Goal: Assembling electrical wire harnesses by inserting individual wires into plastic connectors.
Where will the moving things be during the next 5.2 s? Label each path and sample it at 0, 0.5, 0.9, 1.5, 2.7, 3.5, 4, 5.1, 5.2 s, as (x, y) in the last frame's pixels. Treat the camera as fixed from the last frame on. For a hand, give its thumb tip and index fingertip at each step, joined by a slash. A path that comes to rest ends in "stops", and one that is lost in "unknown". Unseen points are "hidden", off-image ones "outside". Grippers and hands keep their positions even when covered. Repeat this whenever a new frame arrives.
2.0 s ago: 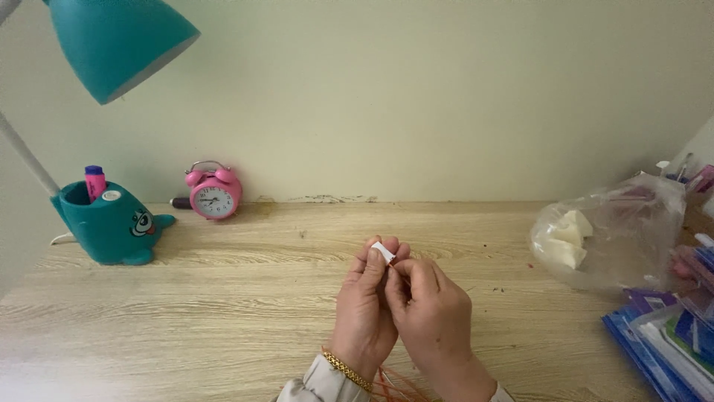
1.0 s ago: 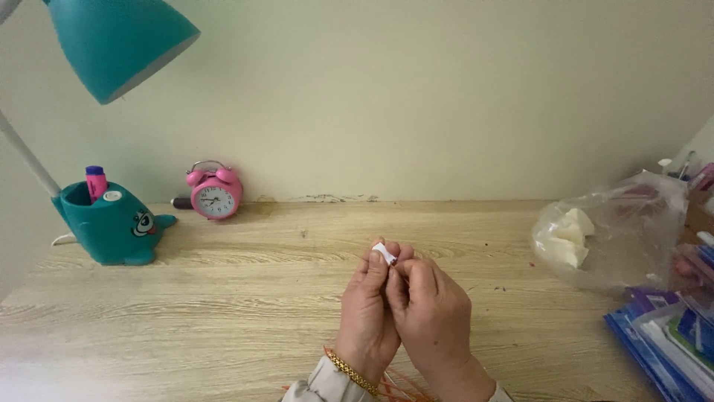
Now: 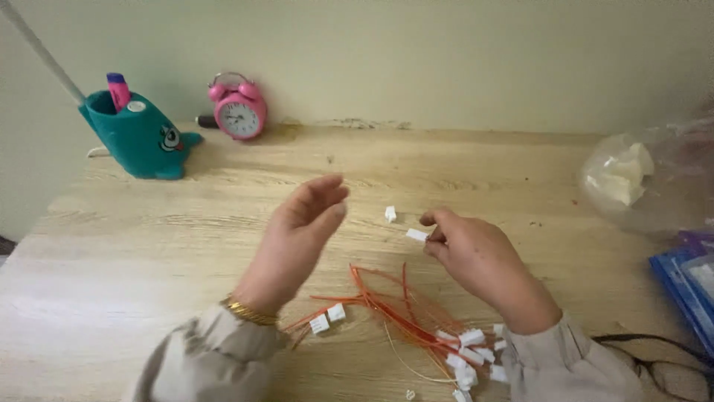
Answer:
red wires with long white connector: (417, 236) (409, 261) (406, 256) (406, 256) (406, 256) (406, 256) (406, 256) hidden hidden
orange wires with white connector: hidden hidden (267, 337) hidden hidden (291, 281) (367, 236) (363, 243) (363, 243)
small white plastic connector: (390, 213) (390, 213) (390, 213) (390, 213) (390, 213) (390, 213) (390, 213) (373, 215) (373, 215)
orange wire: (379, 299) (379, 299) (379, 299) (371, 304) (378, 303) (402, 259) (416, 236) (396, 227) (394, 228)
left hand: (344, 210)/(339, 177) (336, 296)/(338, 277) (284, 283)/(302, 280) (294, 300)/(306, 296) (278, 329)/(285, 308) (295, 291)/(302, 274) (368, 244)/(372, 233) (372, 221)/(376, 206) (372, 223)/(378, 205)
right hand: (433, 249)/(428, 225) (423, 270)/(428, 251) (415, 313)/(415, 302) (375, 296)/(381, 302) (370, 292)/(383, 296) (396, 259)/(393, 254) (412, 232)/(409, 229) (395, 229)/(392, 227) (393, 231)/(389, 230)

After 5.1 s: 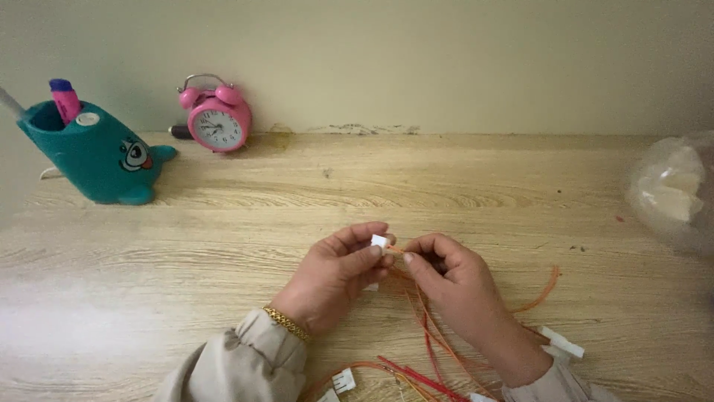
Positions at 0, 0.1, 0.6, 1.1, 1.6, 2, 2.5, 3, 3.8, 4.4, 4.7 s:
left hand: (379, 251)/(384, 230) (379, 252)/(385, 229) (377, 250)/(386, 228) (375, 247)/(386, 236) (380, 255)/(378, 231) (379, 255)/(377, 230) (377, 256)/(379, 231) (384, 259)/(385, 235) (382, 260)/(383, 241) (384, 258)/(386, 240) (389, 255)/(389, 246)

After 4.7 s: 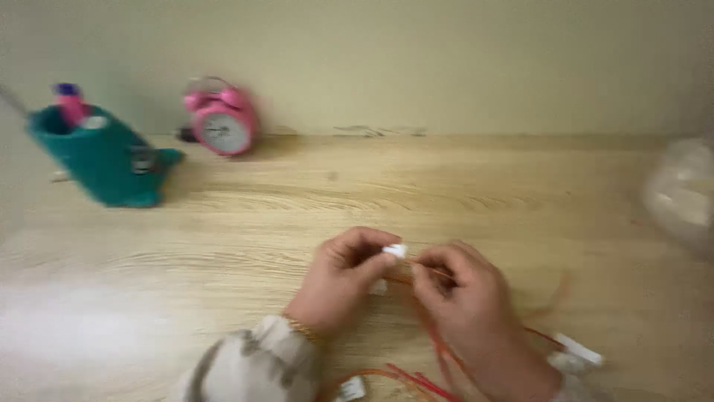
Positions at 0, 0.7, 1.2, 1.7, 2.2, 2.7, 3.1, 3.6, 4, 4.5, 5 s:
small white plastic connector: (395, 250) (397, 256) (398, 257) (397, 257) (396, 259) (397, 259) (395, 258) (394, 253) (394, 253) (411, 254) (412, 253)
left hand: (397, 257)/(397, 247) (405, 264)/(400, 252) (406, 266)/(398, 255) (405, 268)/(396, 256) (405, 271)/(396, 257) (404, 269)/(396, 257) (403, 269)/(395, 257) (394, 265)/(396, 242) (395, 266)/(394, 239) (367, 244)/(374, 227) (364, 243)/(375, 229)

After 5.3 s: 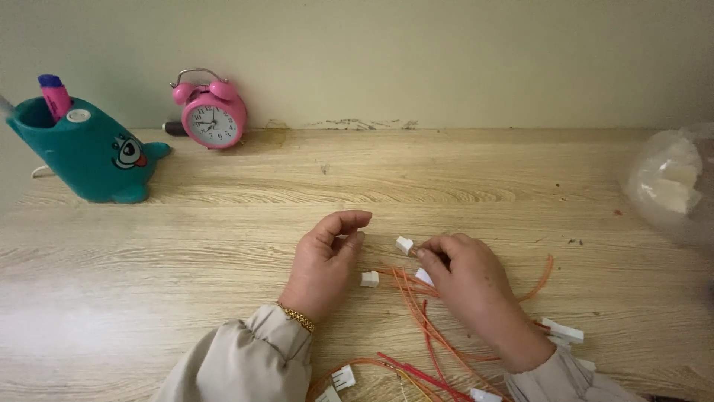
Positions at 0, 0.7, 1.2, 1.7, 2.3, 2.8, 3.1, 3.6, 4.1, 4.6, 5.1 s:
small white plastic connector: (404, 245) (396, 241) (386, 225) stops
orange wire: (419, 254) (412, 250) (400, 241) (405, 255) (405, 255) (405, 255) (405, 255) (405, 255) hidden hidden hidden
orange wire: hidden hidden hidden (397, 303) (380, 302) (388, 303) (399, 275) (416, 255) (388, 230) (411, 218) (394, 227)
left hand: (358, 239)/(369, 221) (398, 301)/(402, 286) (402, 317)/(406, 311) (372, 283)/(386, 274) (342, 266)/(361, 258) (346, 262)/(363, 253) (379, 290)/(386, 276) (414, 347)/(416, 318) (427, 370)/(427, 354) (345, 326)/(357, 324) (364, 386)/(357, 347)
right hand: (420, 252)/(418, 251) (416, 255)/(415, 253) (405, 247)/(403, 238) (462, 257)/(452, 246) (386, 301)/(387, 292) (390, 296)/(394, 290) (409, 278)/(409, 284) (418, 258)/(423, 271) (389, 240)/(385, 245) (406, 224)/(407, 230) (392, 233)/(394, 237)

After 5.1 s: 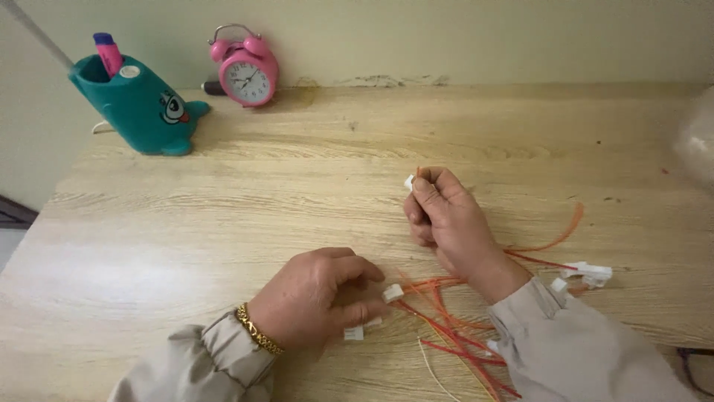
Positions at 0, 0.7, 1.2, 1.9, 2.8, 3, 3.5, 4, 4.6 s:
small white plastic connector: (373, 322) (367, 308) (387, 176) stops
orange wire: (418, 175) (405, 179) (412, 176) (407, 187) stops
left hand: (385, 312)/(380, 282) (368, 315)/(365, 301) (394, 185)/(386, 168) (380, 181)/(390, 164) (381, 181)/(390, 164) (381, 179)/(392, 163) (383, 180)/(393, 162) (385, 183)/(390, 161) (386, 177)/(390, 167)

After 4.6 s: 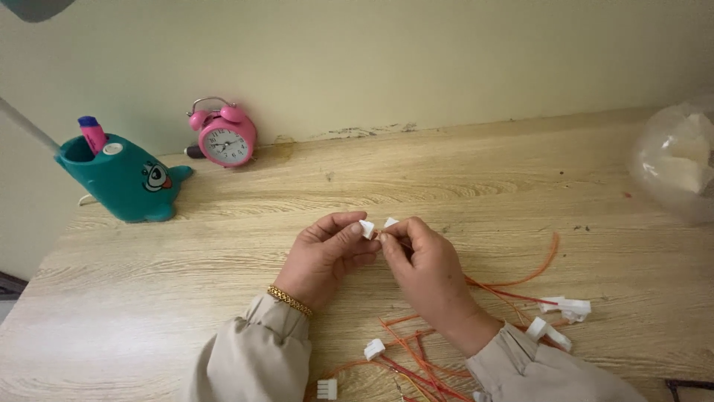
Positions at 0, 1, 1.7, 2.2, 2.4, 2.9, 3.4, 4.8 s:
small white plastic connector: (367, 229) (371, 234) (371, 234) (370, 230) (366, 228) (366, 233) (361, 259) (353, 248)
orange wire: (380, 236) (384, 238) (384, 239) (383, 236) (381, 235) (380, 240) (377, 261) (380, 258)
left hand: (361, 227)/(366, 216) (368, 232)/(369, 224) (369, 232)/(369, 224) (363, 233)/(365, 221) (360, 231)/(362, 219) (358, 227)/(360, 224) (348, 222)/(348, 214) (339, 390)/(322, 347)
right hand: (386, 237)/(385, 239) (388, 237)/(388, 240) (385, 239)/(385, 241) (385, 240)/(385, 240) (382, 242)/(382, 240) (385, 243)/(386, 238) (383, 260)/(388, 255) (418, 318)/(419, 314)

